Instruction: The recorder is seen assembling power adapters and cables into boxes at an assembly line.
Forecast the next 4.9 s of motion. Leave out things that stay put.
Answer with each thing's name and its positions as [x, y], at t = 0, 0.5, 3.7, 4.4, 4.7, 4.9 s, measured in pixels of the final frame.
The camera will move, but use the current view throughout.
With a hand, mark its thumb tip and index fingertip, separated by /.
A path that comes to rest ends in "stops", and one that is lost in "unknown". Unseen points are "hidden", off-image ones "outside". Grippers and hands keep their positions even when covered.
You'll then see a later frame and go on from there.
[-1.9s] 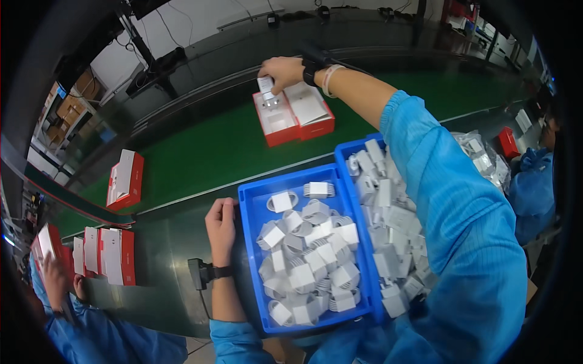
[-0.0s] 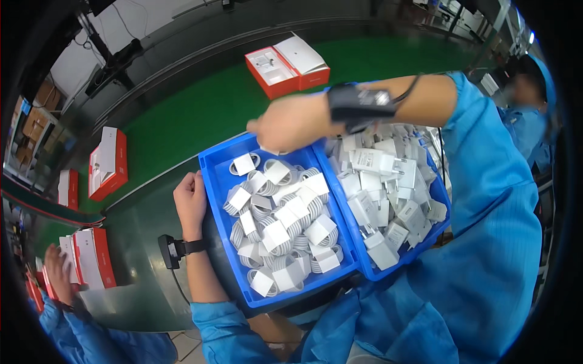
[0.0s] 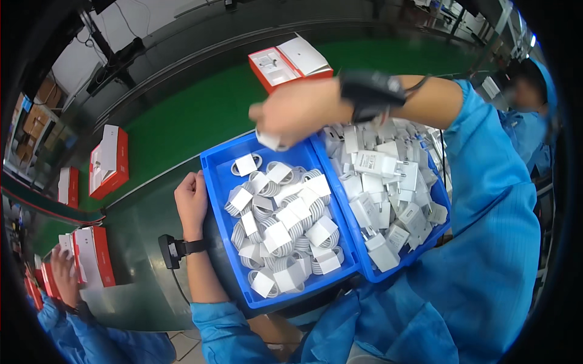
coiled white cable: [271, 139] [287, 70] [397, 66] [397, 66] hidden hidden
white power adapter: hidden hidden hidden [445, 117] [493, 147] [497, 161]
left hand: [198, 172]/[199, 190] [196, 174]/[197, 192] [359, 281]/[342, 279] [241, 161]/[227, 142] [189, 172]/[181, 159] [200, 164]/[203, 153]
right hand: [283, 136]/[274, 124] [296, 73]/[292, 64] unknown

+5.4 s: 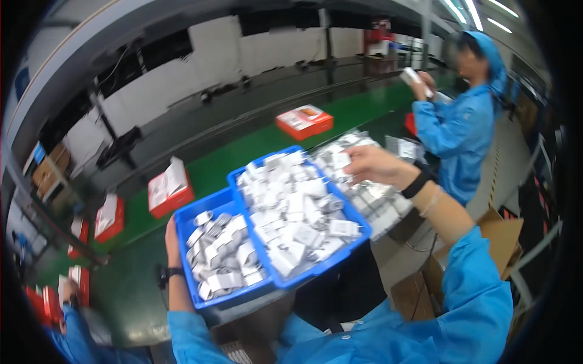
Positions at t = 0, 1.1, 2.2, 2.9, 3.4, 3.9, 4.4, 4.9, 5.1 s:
white power adapter: [342, 164] [176, 177] [214, 162] stops
coiled white cable: [203, 218] [203, 218] hidden [184, 172] [203, 178] [215, 171] stops
left hand: [178, 223]/[179, 214] [178, 229]/[183, 236] [175, 227]/[183, 231] [174, 230]/[183, 232] [175, 228]/[183, 233] [176, 227]/[181, 228] [172, 231]/[179, 234] stops
right hand: [346, 169]/[338, 159] [167, 181]/[166, 171] [205, 226]/[200, 230] [190, 176]/[180, 166] [207, 180]/[204, 174] [193, 162]/[193, 159] [254, 205]/[244, 197] [279, 215]/[257, 199] [264, 153]/[225, 134]

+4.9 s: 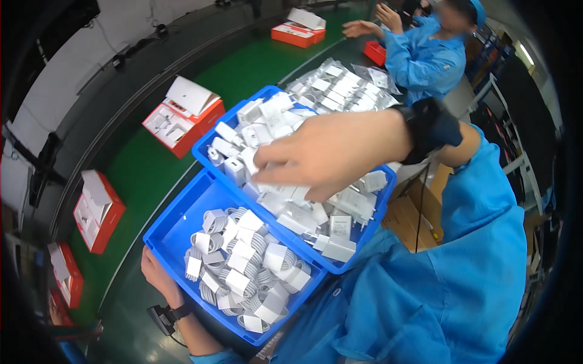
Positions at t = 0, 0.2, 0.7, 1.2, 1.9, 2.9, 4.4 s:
white power adapter: hidden [273, 91] [66, 152] [94, 179] [108, 174] [200, 93] [200, 93]
coiled white cable: [215, 220] [215, 220] [215, 220] [215, 220] [215, 220] [224, 220] [270, 84]
left hand: [146, 248]/[150, 242] [149, 250]/[154, 244] [155, 244]/[161, 238] [159, 239]/[169, 241] [158, 241]/[169, 244] [154, 245]/[166, 246] [150, 252]/[155, 247]
right hand: [318, 192]/[281, 179] [296, 104]/[215, 80] [66, 177]/[50, 163] [94, 193]/[83, 179] [109, 185]/[97, 174] [218, 225]/[213, 218] [149, 154]/[124, 134]

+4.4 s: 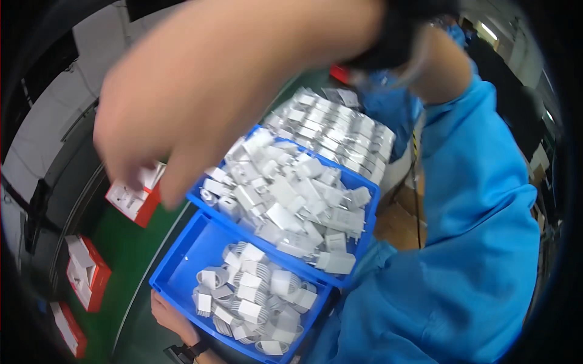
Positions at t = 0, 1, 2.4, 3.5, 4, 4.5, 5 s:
white power adapter: hidden hidden hidden [332, 158] [352, 85] [281, 130] [117, 177]
left hand: [154, 290]/[158, 286] [330, 257]/[282, 254] [332, 283]/[324, 279] [313, 276]/[304, 273] [352, 342]/[345, 335] [165, 177]/[210, 160] [129, 248]/[139, 236]
right hand: [164, 188]/[135, 171] [368, 206]/[354, 191] [369, 271]/[362, 270] [322, 166]/[297, 155] [307, 64]/[294, 75] [197, 170]/[187, 162] [145, 180]/[115, 167]

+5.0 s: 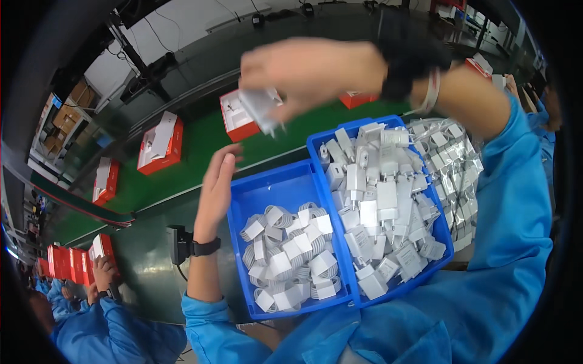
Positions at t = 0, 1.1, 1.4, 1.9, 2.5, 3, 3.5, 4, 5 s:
white power adapter: [261, 109] [242, 98] [255, 97] [255, 97] [255, 97] [255, 97] [255, 97] [255, 97] hidden
coiled white cable: [276, 217] [276, 217] [276, 217] [277, 218] [265, 102] [295, 97] [314, 96] [344, 95] hidden
white power adapter: hidden hidden hidden hidden hidden hidden hidden [346, 142] [356, 127]
left hand: [223, 155]/[239, 150] [221, 184]/[234, 193] [220, 183]/[232, 193] [219, 179]/[224, 197] [217, 180]/[224, 199] [217, 181]/[224, 199] [209, 192]/[214, 188] [220, 178]/[221, 174] [145, 340]/[118, 326]
right hand: [274, 112]/[252, 86] [257, 95]/[253, 88] [257, 91]/[255, 86] [281, 219]/[272, 212] [274, 106]/[265, 95] [301, 100]/[295, 92] [295, 123]/[285, 120] [353, 177]/[347, 145] [372, 133]/[345, 113]

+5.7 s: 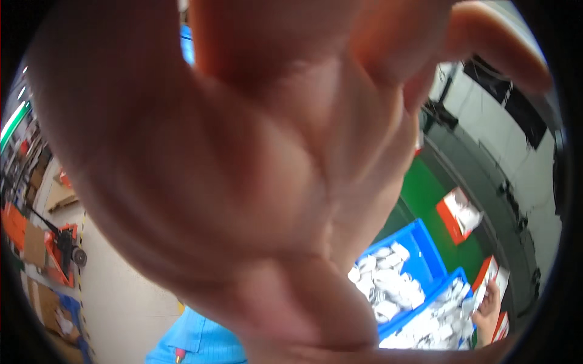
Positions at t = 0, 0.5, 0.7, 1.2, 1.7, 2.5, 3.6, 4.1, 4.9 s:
white power adapter: [480, 296] [492, 266] [501, 233] [480, 209] [475, 220] [478, 232] [486, 241] stops
coiled white cable: [420, 280] [420, 280] [420, 280] [420, 280] [420, 280] [420, 280] [484, 240] [477, 256] [481, 265]
left hand: [332, 270]/[390, 114] [452, 176]/[468, 132] [449, 159]/[460, 127] [411, 224]/[407, 226] [411, 222]/[405, 225] [409, 220]/[402, 223] [410, 219]/[404, 223] [410, 218]/[404, 223] [364, 203]/[355, 212]
right hand: [472, 313]/[489, 281] [487, 280]/[498, 255] [497, 246]/[506, 224] [474, 217]/[484, 203] [470, 226]/[479, 214] [472, 233]/[474, 232] [486, 242]/[488, 238] [478, 254]/[481, 252] [476, 272]/[480, 266]

